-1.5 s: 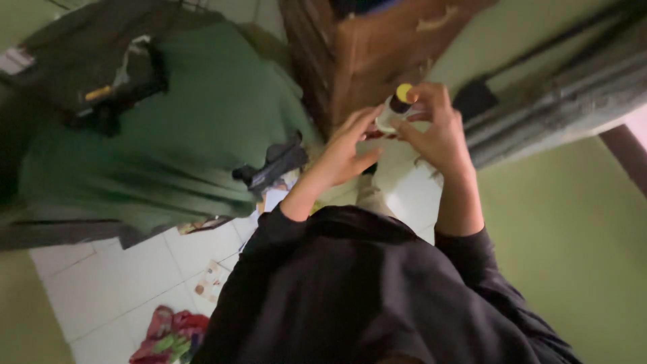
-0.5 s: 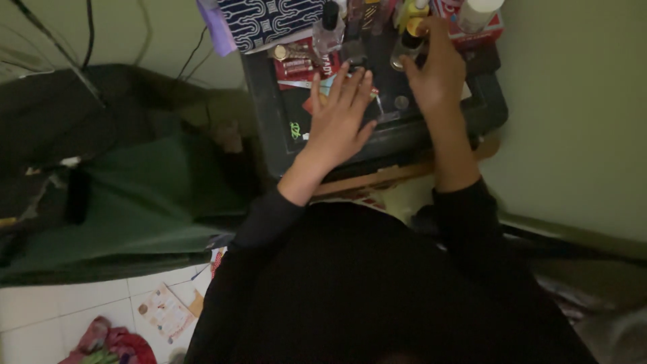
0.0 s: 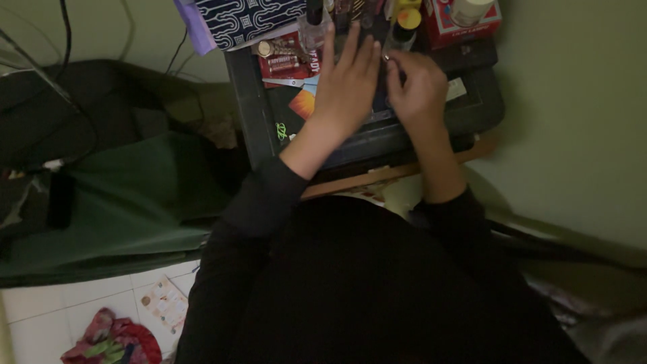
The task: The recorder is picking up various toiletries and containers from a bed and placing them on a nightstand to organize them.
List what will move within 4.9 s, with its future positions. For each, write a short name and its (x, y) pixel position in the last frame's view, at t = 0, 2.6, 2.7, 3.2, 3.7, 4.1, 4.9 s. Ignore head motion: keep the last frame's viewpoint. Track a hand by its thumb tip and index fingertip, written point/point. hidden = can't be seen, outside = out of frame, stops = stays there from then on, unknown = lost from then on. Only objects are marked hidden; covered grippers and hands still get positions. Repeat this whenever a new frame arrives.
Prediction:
clear perfume bottle with black cap: (313, 27) (377, 35) (379, 36) (379, 33) (382, 33) hidden hidden
left hand: (367, 77)/(375, 42) (370, 43)/(371, 7) (368, 47)/(371, 6) (371, 60)/(366, 5) (373, 60)/(368, 6) (376, 61)/(382, 9) (383, 70)/(392, 32)
right hand: (390, 63)/(391, 52) (390, 11)/(402, 9) (385, 23)/(403, 9) (403, 38)/outside (412, 32)/(421, 5) (412, 42)/(419, 23) (404, 69)/(405, 59)

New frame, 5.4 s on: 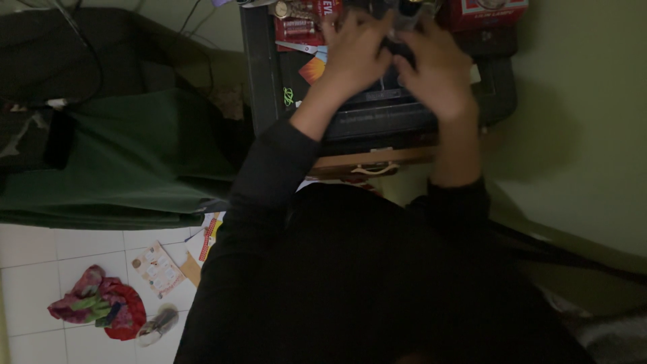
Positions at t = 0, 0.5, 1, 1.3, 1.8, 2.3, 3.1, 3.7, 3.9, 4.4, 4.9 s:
small glass bottle with black and yellow cap: (428, 14) (425, 2) (428, 2) (431, 0) (426, 2) outside hidden hidden hidden hidden hidden
clear perfume bottle with black cap: (405, 18) (398, 10) (396, 10) (393, 8) (393, 7) (395, 6) (381, 19) hidden hidden hidden hidden
left hand: (384, 51)/(393, 10) (382, 47)/(384, 2) (384, 49)/outside (380, 50)/outside (383, 56)/(382, 21) (384, 54)/(384, 14) (259, 147)/(232, 111) outside outside outside outside
right hand: (398, 61)/(401, 30) (401, 49)/(404, 19) (413, 43)/(427, 7) (407, 36)/outside (411, 51)/(414, 13) (414, 43)/(418, 15) (315, 102)/(301, 73) (240, 316)/(211, 314) (254, 361)/(228, 363) outside outside

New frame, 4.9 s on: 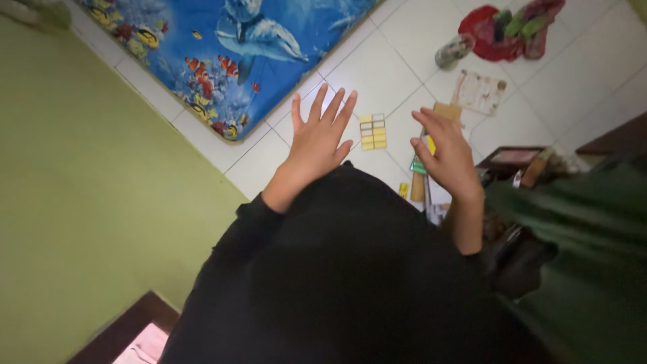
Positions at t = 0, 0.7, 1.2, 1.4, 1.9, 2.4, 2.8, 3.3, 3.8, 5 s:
blue comb with pink handle: outside outside outside outside outside outside outside outside outside (590, 298)
left hand: (349, 145)/(353, 97) (315, 36)/outside outside outside outside outside outside outside outside (497, 240)/(529, 246)
right hand: (414, 141)/(417, 112) (361, 20)/outside outside outside outside outside outside (330, 9)/(330, 12) outside (502, 265)/(519, 284)

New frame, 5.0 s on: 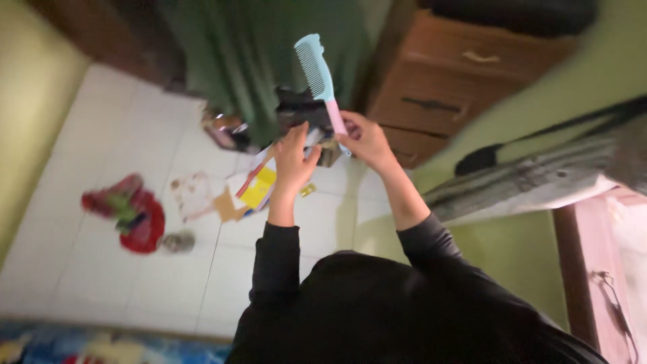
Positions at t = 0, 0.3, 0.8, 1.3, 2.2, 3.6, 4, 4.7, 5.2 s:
blue comb with pink handle: (325, 91) (413, 30) outside outside outside outside outside outside hidden
left hand: (319, 147)/(305, 123) (367, 107)/(362, 73) (447, 62)/(460, 23) (498, 29)/outside (502, 25)/outside (502, 22)/outside (501, 22)/outside (438, 17)/outside (315, 131)/(282, 111)
right hand: (336, 137)/(339, 115) (405, 89)/(417, 65) (513, 39)/(530, 23) (549, 11)/outside outside outside outside outside (355, 73)/(344, 57)

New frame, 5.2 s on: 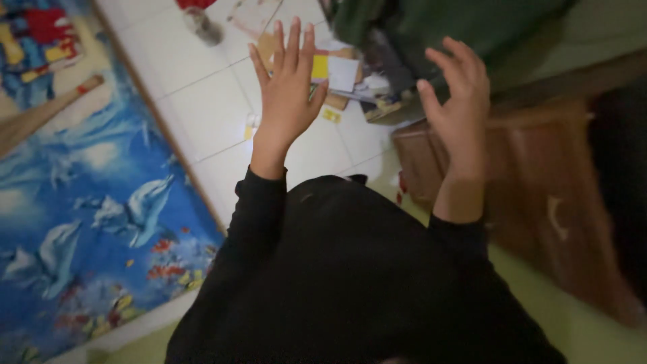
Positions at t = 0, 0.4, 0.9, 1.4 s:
left hand: (325, 84)/(309, 26) (207, 125)/(162, 82) (143, 186)/(87, 161) (122, 129)/(67, 96)
right hand: (420, 83)/(430, 54) (296, 112)/(291, 84) (179, 150)/(164, 130) (147, 68)/(130, 45)

